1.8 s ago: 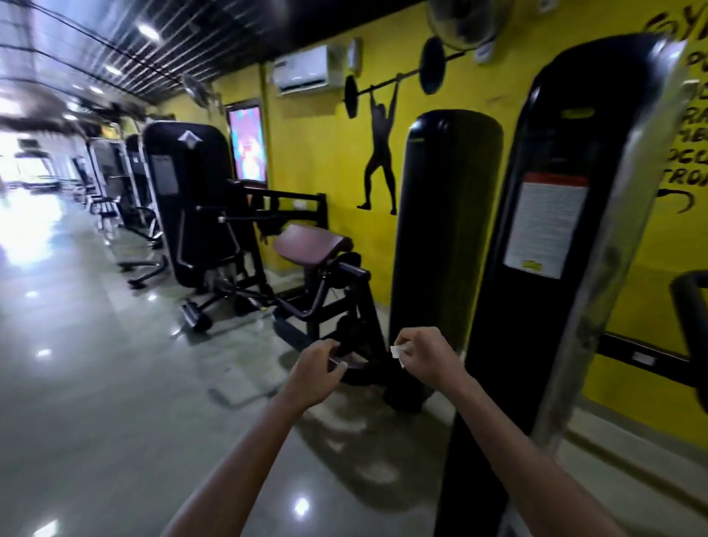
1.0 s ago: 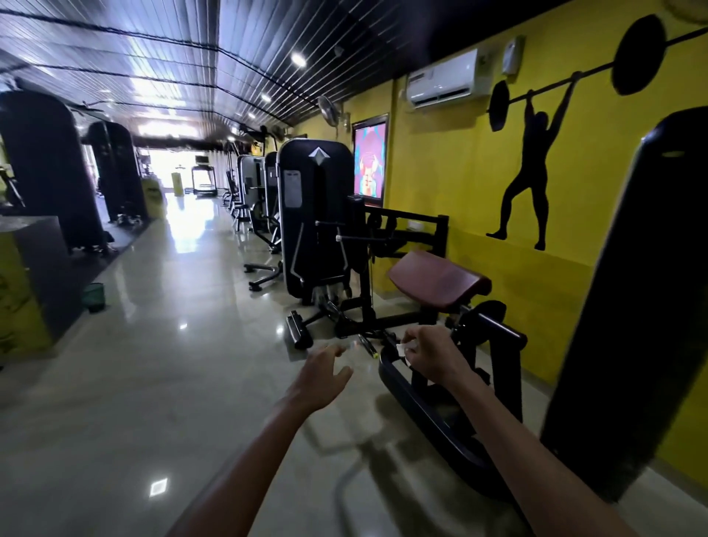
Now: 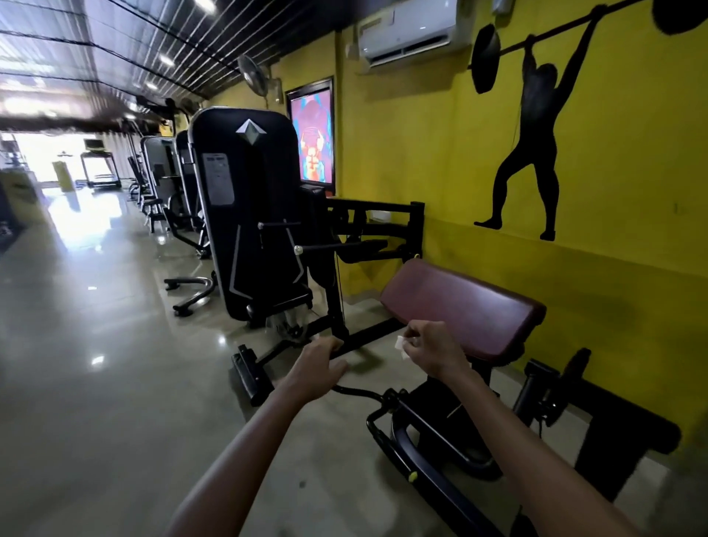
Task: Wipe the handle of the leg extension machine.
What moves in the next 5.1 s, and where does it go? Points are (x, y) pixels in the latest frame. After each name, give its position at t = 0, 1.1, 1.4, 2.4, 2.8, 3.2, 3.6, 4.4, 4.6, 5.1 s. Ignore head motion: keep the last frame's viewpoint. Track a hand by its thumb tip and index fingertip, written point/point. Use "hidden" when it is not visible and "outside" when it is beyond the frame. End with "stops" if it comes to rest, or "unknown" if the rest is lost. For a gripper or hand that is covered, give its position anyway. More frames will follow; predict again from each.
small white wipe: (402, 345) (419, 300) (433, 311) (385, 388) (393, 431) (415, 458) (407, 458) (384, 430) (401, 443) (407, 462)
left hand: (345, 358)/(342, 350) (387, 294)/(395, 289) (398, 302)/(409, 299) (397, 360)/(413, 368) (418, 398)/(436, 406) (426, 419)/(447, 427) (420, 415)/(443, 428) stops
right hand: (408, 342)/(407, 343) (423, 298)/(420, 301) (436, 306)/(434, 311) (386, 388)/(385, 388) (397, 429)/(397, 431) (409, 456)/(412, 459) (389, 454)/(405, 455) (373, 426)/(384, 428) (390, 437)/(403, 449) (392, 459)/(406, 459)

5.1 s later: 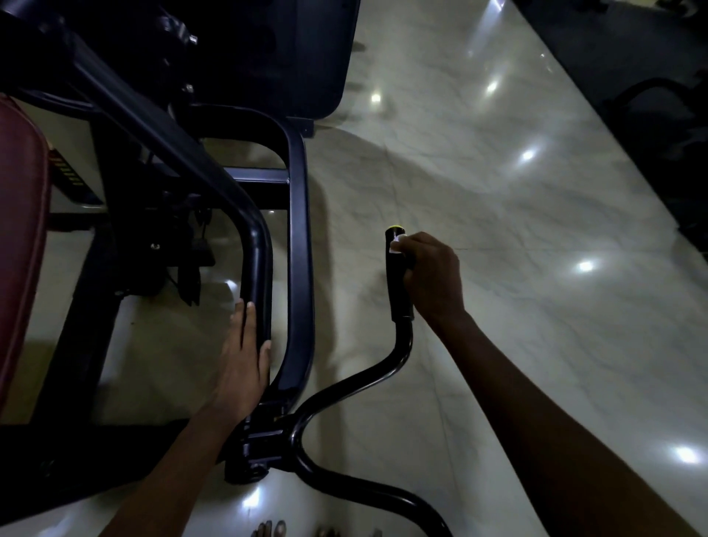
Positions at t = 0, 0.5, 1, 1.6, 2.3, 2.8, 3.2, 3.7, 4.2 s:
small white wipe: (397, 244) (402, 290) (422, 264) (412, 269) (422, 281) (410, 254) (417, 308) (406, 235) hidden
right hand: (408, 269)/(393, 249) (410, 317)/(400, 293) (424, 259)/(417, 247) (416, 268)/(410, 257) (427, 274)/(429, 269) (409, 254)/(408, 245) (417, 306)/(421, 301) (411, 235)/(405, 234) (385, 254)/(381, 259)

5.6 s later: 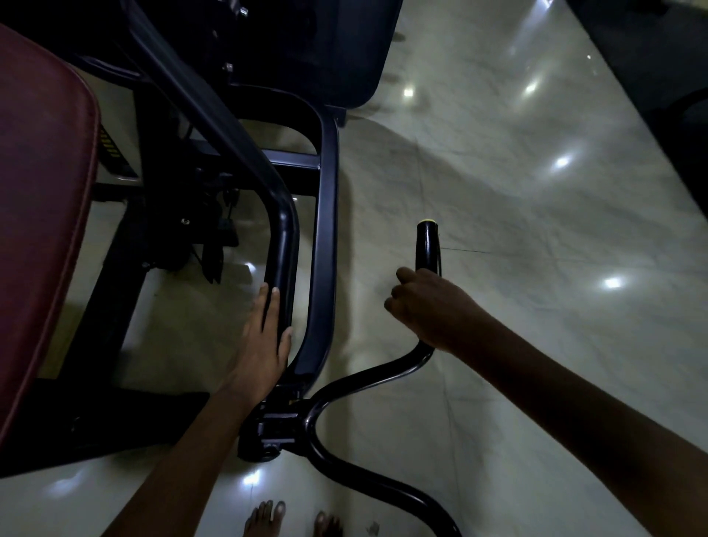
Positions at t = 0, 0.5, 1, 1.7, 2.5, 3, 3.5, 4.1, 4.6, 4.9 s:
small white wipe: hidden (425, 243) (441, 238) (464, 278) (463, 268) (492, 459) outside outside outside outside
left hand: (291, 325)/(275, 289) (291, 324)/(276, 288) (290, 324)/(276, 288) (284, 330)/(274, 294) (287, 366)/(290, 320) (358, 522)/(386, 434) outside/(468, 528) outside outside outside
right hand: (399, 309)/(396, 308) (435, 248)/(426, 240) (431, 257)/(423, 245) (464, 275)/(455, 275) (474, 263)/(473, 269) (511, 473)/(498, 457) outside outside outside outside

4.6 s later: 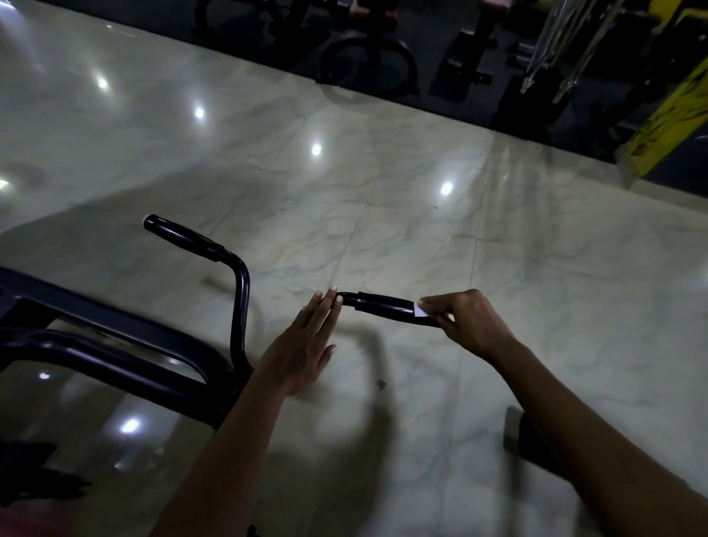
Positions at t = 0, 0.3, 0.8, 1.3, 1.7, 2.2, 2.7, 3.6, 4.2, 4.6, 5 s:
small white wipe: (421, 309) (367, 298) (395, 305) (405, 281) (360, 294) (400, 298) (403, 309) (408, 325) (368, 303) (417, 326) (413, 295)
right hand: (434, 313)/(418, 308) (374, 299)/(378, 303) (404, 305)/(396, 300) (419, 280)/(406, 275) (380, 311)/(367, 292) (411, 317)/(399, 298) (402, 312)/(402, 312) (418, 335)/(412, 332) (372, 321)/(366, 315) (426, 340)/(417, 328) (426, 298)/(420, 292)

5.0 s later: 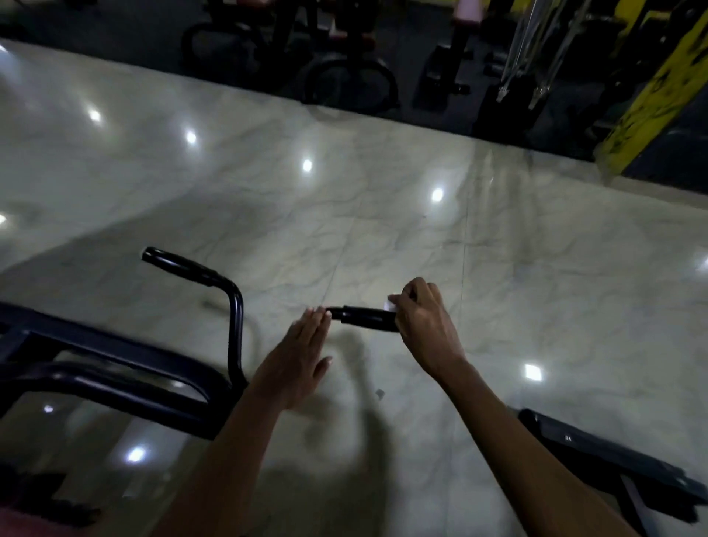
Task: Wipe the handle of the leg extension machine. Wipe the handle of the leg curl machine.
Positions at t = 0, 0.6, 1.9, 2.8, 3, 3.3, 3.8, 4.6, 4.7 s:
small white wipe: (391, 306) (619, 141) hidden hidden hidden hidden hidden hidden hidden
left hand: (331, 354)/(323, 318) (583, 181)/(505, 134) outside unknown
right hand: (402, 307)/(396, 303) (659, 128)/(634, 127) unknown

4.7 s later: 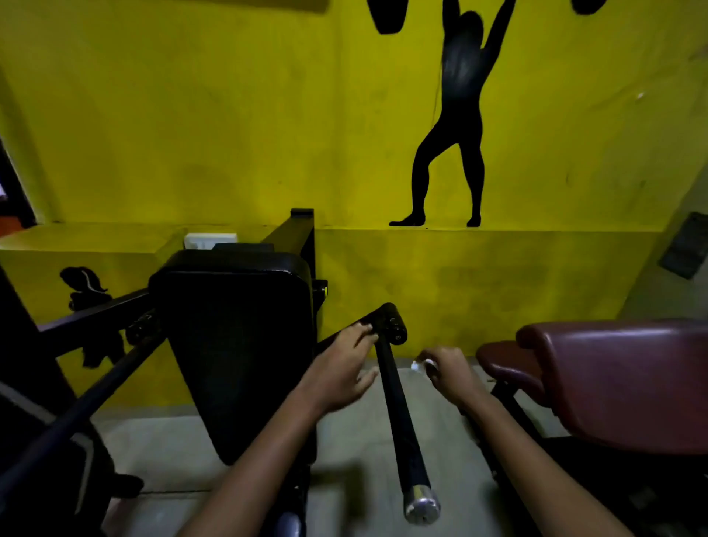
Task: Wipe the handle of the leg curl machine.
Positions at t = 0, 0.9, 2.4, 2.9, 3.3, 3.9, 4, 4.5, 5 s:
small white wipe: (418, 367) (384, 321) (380, 349) (387, 383) (398, 359) (392, 344) (394, 350) (410, 392) (397, 354)
left hand: (380, 365)/(377, 331) (287, 291)/(269, 254) stops
right hand: (427, 362)/(417, 364) (384, 338)/(382, 338) (380, 347)/(384, 340) (394, 386)/(392, 380) (406, 354)/(403, 352) (389, 343)/(390, 342) (391, 347)/(391, 344) (414, 391)/(406, 388) (394, 351)/(399, 354)

